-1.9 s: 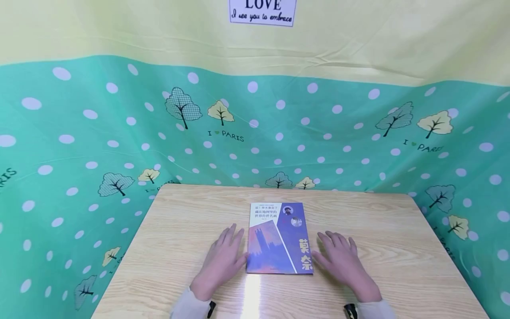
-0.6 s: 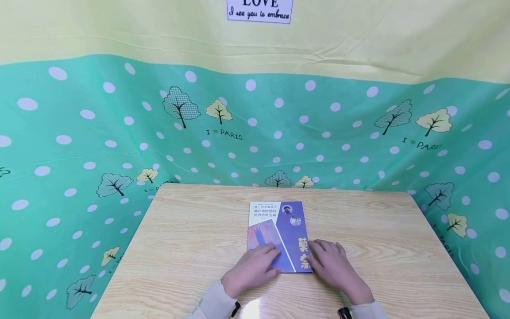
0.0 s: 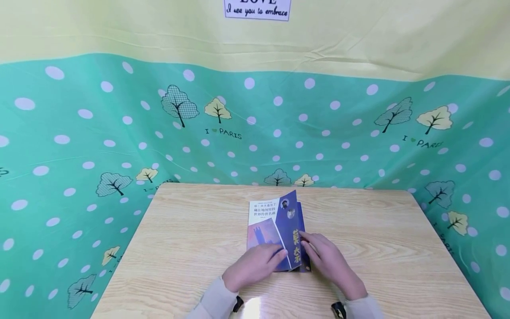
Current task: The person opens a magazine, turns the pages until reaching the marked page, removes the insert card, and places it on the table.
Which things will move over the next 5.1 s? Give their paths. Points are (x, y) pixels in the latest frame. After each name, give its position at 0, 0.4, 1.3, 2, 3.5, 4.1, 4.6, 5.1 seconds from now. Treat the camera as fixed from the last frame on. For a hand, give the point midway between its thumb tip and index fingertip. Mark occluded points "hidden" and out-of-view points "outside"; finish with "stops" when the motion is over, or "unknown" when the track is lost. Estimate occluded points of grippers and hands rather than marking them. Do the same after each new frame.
purple-covered illustrated magazine: (277, 235) (276, 234) (261, 233) (248, 232) stops
left hand: (284, 253) (287, 253) (218, 226) (183, 244) unknown
right hand: (299, 240) (287, 239) (291, 249) (288, 258) (274, 257) (276, 255) (286, 239) (272, 242)

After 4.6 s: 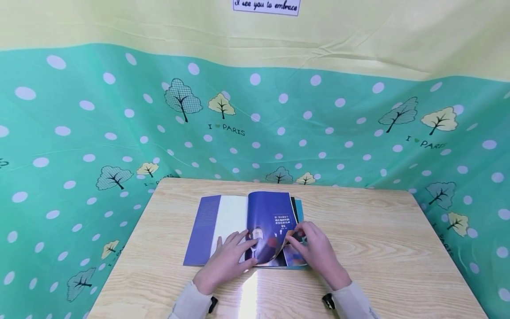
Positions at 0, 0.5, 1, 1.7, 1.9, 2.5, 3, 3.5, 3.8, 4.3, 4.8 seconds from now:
left hand: (254, 253) (257, 237) (260, 234) (207, 232) (193, 238) (178, 252) (178, 256) (183, 249) (200, 241) (239, 236) (266, 232)
right hand: (288, 237) (275, 239) (273, 242) (274, 248) (273, 253) (271, 256) (273, 260) (286, 251) (291, 242) (291, 239) (282, 238)

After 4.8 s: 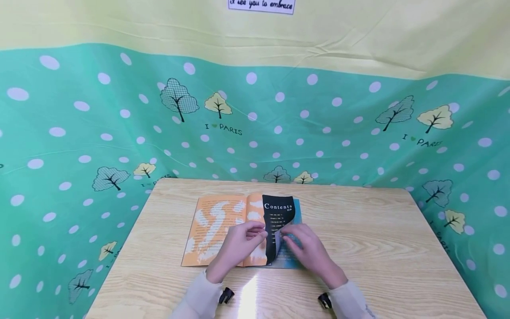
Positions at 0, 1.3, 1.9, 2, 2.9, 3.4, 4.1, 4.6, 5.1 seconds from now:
left hand: (264, 232) (207, 233) (181, 246) (180, 247) (174, 255) (177, 251) (221, 239) (248, 234) (259, 239)
right hand: (280, 237) (279, 245) (282, 255) (282, 255) (283, 258) (289, 257) (296, 239) (285, 240) (276, 242)

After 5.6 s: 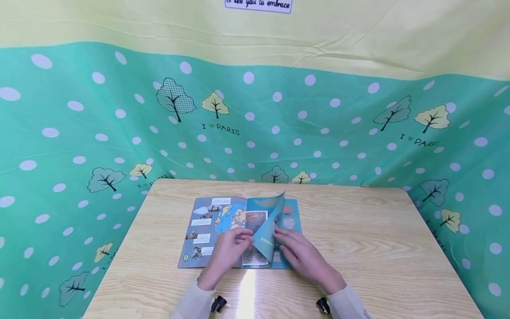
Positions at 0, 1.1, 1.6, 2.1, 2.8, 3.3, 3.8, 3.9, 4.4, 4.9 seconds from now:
left hand: (250, 238) (178, 254) (176, 261) (176, 261) (191, 247) (225, 237) (253, 239) (256, 241) (249, 241) (207, 243)
right hand: (275, 243) (279, 257) (281, 259) (286, 259) (292, 244) (282, 244) (269, 246) (268, 246) (269, 248) (276, 256)

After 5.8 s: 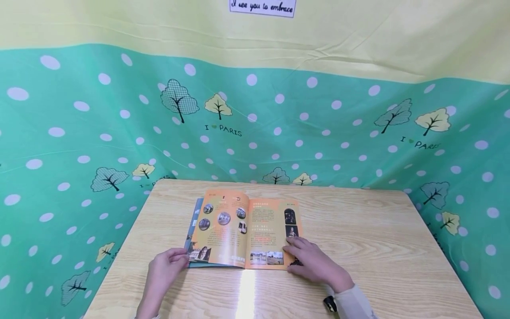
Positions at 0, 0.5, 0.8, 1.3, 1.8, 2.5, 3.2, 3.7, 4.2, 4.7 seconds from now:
left hand: (182, 256) (181, 254) (186, 249) (209, 241) (232, 236) (253, 240) (255, 242) (242, 240) (205, 243) (184, 250)
right hand: (283, 259) (290, 247) (294, 240) (291, 243) (285, 240) (271, 246) (270, 247) (272, 247) (278, 248) (282, 256)

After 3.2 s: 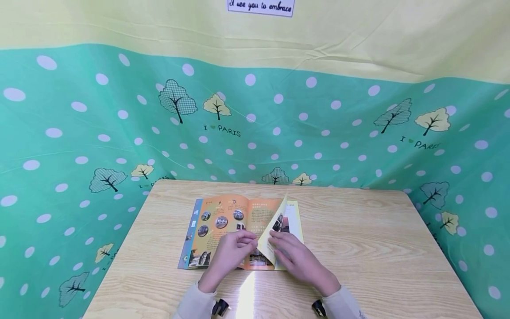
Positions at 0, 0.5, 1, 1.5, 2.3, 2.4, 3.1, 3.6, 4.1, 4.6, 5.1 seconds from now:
left hand: (254, 243) (241, 241) (204, 244) (183, 252) (179, 258) (180, 255) (196, 244) (228, 238) (250, 238) (265, 241) (261, 239)
right hand: (270, 248) (271, 248) (278, 249) (281, 257) (283, 260) (284, 260) (294, 249) (291, 246) (284, 248) (277, 250) (277, 251)

